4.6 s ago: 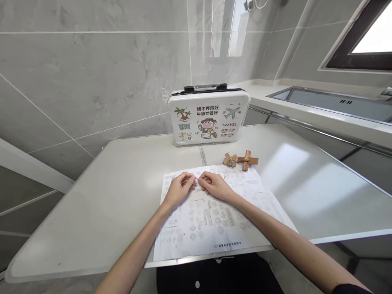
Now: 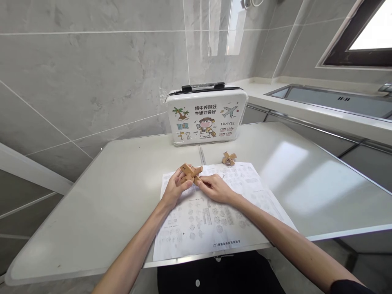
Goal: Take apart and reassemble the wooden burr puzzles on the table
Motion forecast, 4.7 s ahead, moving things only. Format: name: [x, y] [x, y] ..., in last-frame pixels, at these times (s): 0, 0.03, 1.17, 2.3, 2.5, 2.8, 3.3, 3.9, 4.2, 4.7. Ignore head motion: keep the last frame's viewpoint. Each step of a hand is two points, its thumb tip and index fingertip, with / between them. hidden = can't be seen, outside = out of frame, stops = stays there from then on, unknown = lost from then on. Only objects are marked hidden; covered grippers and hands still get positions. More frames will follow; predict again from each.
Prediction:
large wooden cross burr puzzle: [192, 173] [192, 173] [190, 173] [190, 173] [191, 175] [191, 175] [193, 177] [181, 167] [183, 168] [187, 171]
left hand: [192, 182]/[193, 166] [192, 183]/[193, 166] [194, 184]/[191, 166] [191, 177]/[191, 167] [190, 175]/[192, 168] [190, 174]/[192, 168] [192, 177]/[194, 168] [173, 164]/[179, 168] [174, 164]/[182, 168] [189, 174]/[184, 164]
right hand: [197, 182]/[208, 189] [197, 182]/[208, 189] [197, 180]/[201, 190] [199, 175]/[202, 184] [200, 172]/[204, 181] [194, 187]/[198, 162] [197, 189]/[195, 165] [195, 192]/[195, 165] [194, 195]/[193, 169] [194, 188]/[193, 173]

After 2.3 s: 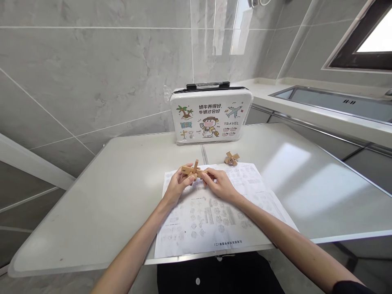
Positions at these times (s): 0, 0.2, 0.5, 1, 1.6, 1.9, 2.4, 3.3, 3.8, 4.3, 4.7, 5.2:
large wooden cross burr puzzle: [193, 171] [194, 173] [193, 173] [195, 175] [184, 165] [185, 166] [190, 169] [196, 172] [196, 170] [197, 172] [192, 173] [189, 176]
slotted wooden slat: hidden hidden hidden hidden hidden hidden hidden hidden hidden hidden [206, 167] [207, 182]
left hand: [193, 176]/[194, 165] [193, 173]/[194, 167] [192, 172]/[194, 167] [195, 175]/[196, 167] [175, 161]/[181, 166] [177, 162]/[184, 166] [191, 172]/[187, 162] [205, 193]/[196, 165] [201, 183]/[204, 172] [198, 182]/[205, 177] [193, 176]/[194, 173] [189, 176]/[189, 171]
right hand: [201, 173]/[204, 183] [203, 171]/[206, 180] [196, 186]/[201, 160] [199, 187]/[198, 163] [196, 190]/[198, 164] [196, 193]/[195, 167] [196, 187]/[195, 172] [205, 170]/[203, 170] [205, 170]/[203, 170] [204, 170]/[203, 171] [212, 163]/[209, 164] [210, 167]/[209, 174]

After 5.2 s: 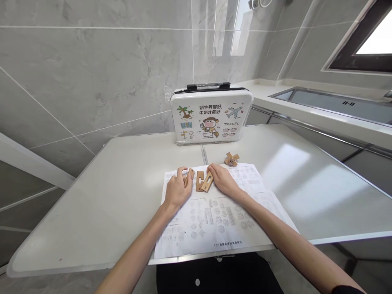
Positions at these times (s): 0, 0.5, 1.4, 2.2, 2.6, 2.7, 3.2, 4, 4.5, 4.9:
large wooden cross burr puzzle: [189, 176] [190, 177] [196, 182] [197, 187] [188, 181] [182, 178] [178, 177] [167, 178] stops
wooden slat with C-shaped notch: [200, 181] [200, 181] [200, 181] [200, 185] [190, 179] [184, 175] [180, 174] [173, 173] stops
slotted wooden slat: [208, 182] [208, 184] [210, 185] [204, 183] [193, 176] [187, 172] [182, 171] [178, 168] stops
left hand: [189, 176]/[189, 171] [191, 177]/[189, 173] [195, 181]/[197, 176] [207, 194]/[203, 175] [197, 182]/[191, 170] [191, 178]/[184, 169] [186, 175]/[179, 166] [197, 186]/[201, 183] [198, 186]/[202, 186] [198, 186]/[202, 187]
right hand: [210, 167]/[209, 175] [209, 169]/[210, 177] [208, 171]/[206, 173] [207, 173]/[203, 174] [207, 173]/[203, 173] [206, 173]/[203, 174] [206, 174]/[203, 174] [207, 170]/[206, 169] [215, 165]/[224, 161] [217, 163]/[228, 159]

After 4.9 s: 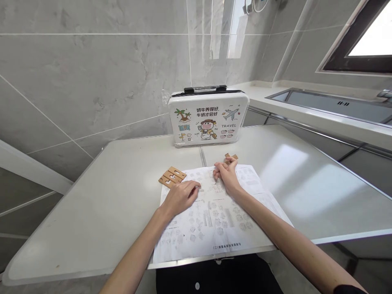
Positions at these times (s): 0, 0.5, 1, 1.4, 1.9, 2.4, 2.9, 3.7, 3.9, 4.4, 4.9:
small wooden burr puzzle: [231, 159] [230, 160] [217, 158] [195, 175] [192, 178] [194, 182] [194, 180] [187, 173] [181, 171] [187, 173] [190, 176]
left hand: [197, 189]/[201, 189] [197, 189]/[201, 190] [196, 186]/[198, 184] [196, 183]/[191, 167] [197, 186]/[196, 172] [201, 191]/[197, 177] [201, 188]/[194, 177] [195, 178]/[188, 174] [190, 173]/[184, 172] [196, 178]/[188, 173] [198, 181]/[191, 172]
right hand: [215, 165]/[226, 160] [219, 163]/[229, 158] [213, 165]/[218, 161] [204, 174]/[206, 179] [200, 181]/[197, 187] [197, 188]/[195, 188] [198, 183]/[199, 182] [198, 180]/[199, 177] [198, 180]/[200, 177] [202, 180]/[204, 179] [199, 181]/[197, 176]

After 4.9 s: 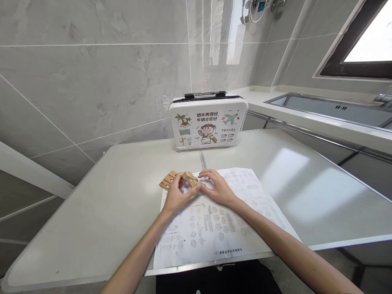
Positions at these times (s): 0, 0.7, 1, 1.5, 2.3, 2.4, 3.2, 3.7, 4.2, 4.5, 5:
small wooden burr puzzle: [190, 180] [191, 183] [192, 187] [193, 188] [192, 191] [192, 191] [188, 190] [158, 202] stops
short notched wooden piece: [201, 183] [200, 185] [200, 185] [200, 185] [196, 188] [196, 188] [192, 187] [163, 198] stops
short notched wooden piece: hidden [201, 168] [202, 173] [201, 179] [200, 184] [200, 184] [196, 185] [167, 194] stops
left hand: [199, 185]/[192, 176] [200, 189]/[190, 180] [200, 193]/[190, 184] [200, 193]/[193, 182] [203, 194]/[200, 179] [203, 194]/[199, 180] [197, 192]/[192, 176] [170, 202]/[161, 187] [171, 203]/[162, 189] [172, 204]/[162, 190] [154, 192]/[153, 188]
right hand: [200, 185]/[198, 180] [205, 174]/[205, 175] [206, 177]/[209, 180] [206, 182]/[209, 184] [202, 186]/[205, 188] [201, 186]/[205, 189] [206, 177]/[205, 188] stops

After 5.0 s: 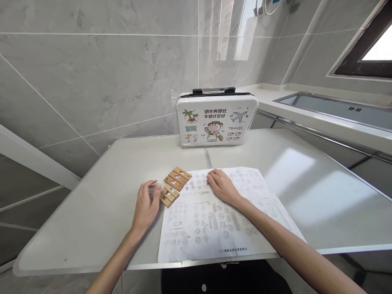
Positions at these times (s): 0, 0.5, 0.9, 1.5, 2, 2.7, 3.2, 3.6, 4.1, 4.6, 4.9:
large wooden cross burr puzzle: [173, 183] [173, 183] [173, 183] [173, 183] [173, 183] [173, 183] [173, 183] [173, 183] [180, 179] [204, 188] [206, 188]
wooden slat with C-shaped notch: [178, 178] [178, 178] [178, 178] [178, 178] [178, 178] [178, 178] [178, 178] [178, 178] [183, 174] [209, 183] [213, 183]
slotted wooden slat: [183, 173] [183, 173] [183, 173] [183, 173] [183, 173] [183, 173] [183, 173] [183, 173] [185, 171] [209, 174] [217, 179]
left hand: [159, 186]/[158, 183] [159, 178]/[159, 178] [159, 173]/[158, 173] [161, 175]/[160, 175] [160, 174]/[159, 175] [161, 172]/[160, 174] [163, 173]/[163, 174] [181, 184]/[176, 172] [188, 183]/[185, 173] [209, 194]/[212, 178] [212, 202]/[211, 173]
right hand: [209, 176]/[209, 187] [209, 176]/[209, 186] [209, 176]/[209, 184] [208, 176]/[207, 181] [207, 178]/[207, 183] [207, 177]/[207, 182] [207, 178]/[207, 182] [207, 178]/[206, 182] [207, 178]/[207, 182] [212, 175]/[210, 174] [215, 180]/[212, 171]

